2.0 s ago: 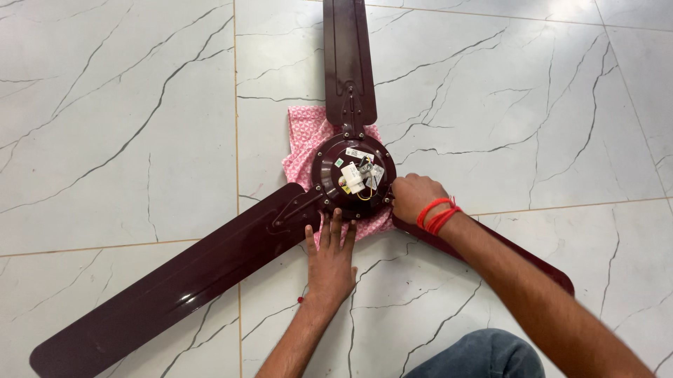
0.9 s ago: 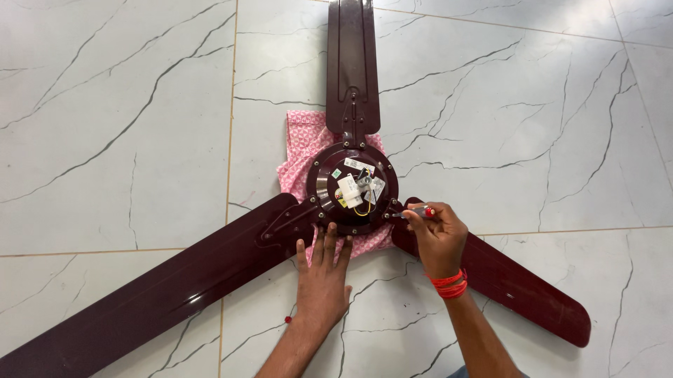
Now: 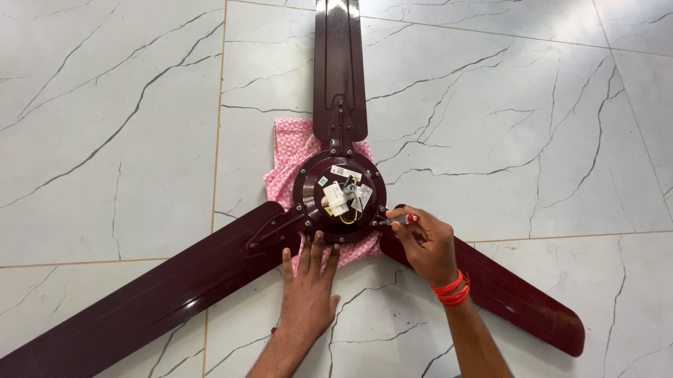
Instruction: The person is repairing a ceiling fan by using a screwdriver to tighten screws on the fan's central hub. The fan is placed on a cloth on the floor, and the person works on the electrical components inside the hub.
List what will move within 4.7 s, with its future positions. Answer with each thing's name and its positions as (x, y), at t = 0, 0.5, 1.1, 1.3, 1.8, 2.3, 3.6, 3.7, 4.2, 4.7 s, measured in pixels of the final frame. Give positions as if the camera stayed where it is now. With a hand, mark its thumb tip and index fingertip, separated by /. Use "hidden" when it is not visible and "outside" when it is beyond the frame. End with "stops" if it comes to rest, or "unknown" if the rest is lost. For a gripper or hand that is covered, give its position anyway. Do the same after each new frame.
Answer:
tester screwdriver with red cap: (397, 220) (400, 219) (395, 220) (395, 219) (405, 221) (402, 217) (396, 221) (395, 218) (392, 222) (417, 205)
right hand: (395, 224)/(396, 212) (397, 217)/(397, 211) (390, 223)/(397, 224) (394, 220)/(404, 224) (394, 215)/(400, 217) (391, 217)/(401, 210) (388, 220)/(403, 216) (389, 216)/(401, 211) (390, 226)/(388, 217) (420, 209)/(423, 197)

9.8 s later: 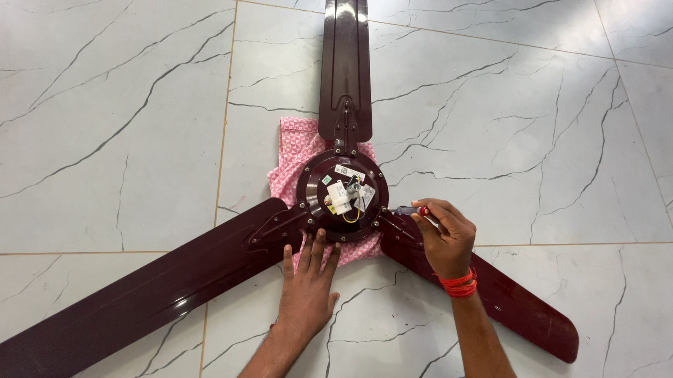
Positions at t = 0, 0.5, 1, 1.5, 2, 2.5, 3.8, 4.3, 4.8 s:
right hand: (415, 213)/(419, 204) (411, 209)/(415, 204) (405, 206)/(410, 201) (408, 208)/(405, 205) (405, 208)/(410, 204) (405, 209)/(406, 203) (401, 214)/(400, 207) (402, 207)/(407, 205) (402, 209)/(405, 204)

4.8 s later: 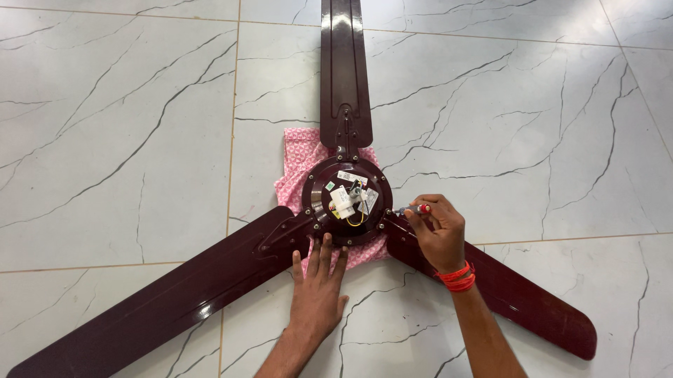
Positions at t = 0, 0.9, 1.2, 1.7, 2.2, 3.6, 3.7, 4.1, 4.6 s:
tester screwdriver with red cap: (412, 210) (414, 207) (416, 205) (417, 210) (414, 209) (412, 216) (410, 217) (405, 219) (402, 221)
left hand: (346, 298)/(343, 248) (342, 273)/(336, 229) (341, 272)/(336, 230) (340, 274)/(335, 231) (339, 274)/(335, 232) (340, 277)/(337, 235) stops
right hand: (408, 212)/(411, 206) (410, 208)/(410, 201) (416, 205)/(415, 202) (412, 208)/(416, 205) (409, 209)/(414, 205) (406, 215)/(413, 214) (403, 216)/(410, 215) (397, 217)/(404, 219) (396, 224)/(397, 218)

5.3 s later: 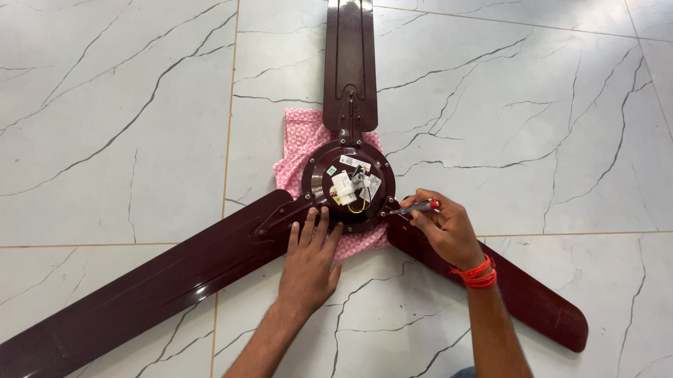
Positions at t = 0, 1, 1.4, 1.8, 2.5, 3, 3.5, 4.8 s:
tester screwdriver with red cap: (415, 208) (407, 210) (413, 209) (410, 207) (409, 205) (412, 214) (393, 218) (393, 219)
right hand: (415, 213)/(409, 196) (401, 216)/(404, 199) (406, 208)/(409, 205) (402, 206)/(411, 195) (409, 210)/(419, 180) (407, 207)/(413, 215) (398, 216)/(413, 226) (406, 217)/(421, 230)

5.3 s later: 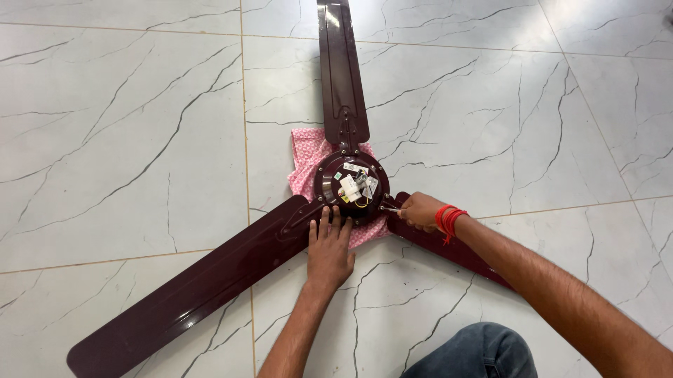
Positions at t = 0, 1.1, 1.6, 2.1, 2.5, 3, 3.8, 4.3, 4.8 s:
tester screwdriver with red cap: (393, 210) (384, 205) (394, 212) (388, 217) (367, 224) (363, 223) (360, 222) (359, 220) (352, 205)
left hand: (352, 254)/(348, 217) (351, 253)/(348, 216) (355, 247)/(351, 214) (318, 245)/(299, 208) (311, 249)/(292, 199) (294, 244)/(291, 198) (308, 247)/(304, 199) (297, 245)/(304, 200) (302, 245)/(304, 200)
right hand: (398, 212)/(407, 224) (398, 202)/(402, 206) (400, 221)/(400, 218) (394, 223)/(398, 218) (364, 229)/(369, 223) (361, 228)/(362, 223) (358, 228)/(356, 218) (358, 226)/(356, 217) (348, 207)/(350, 198)

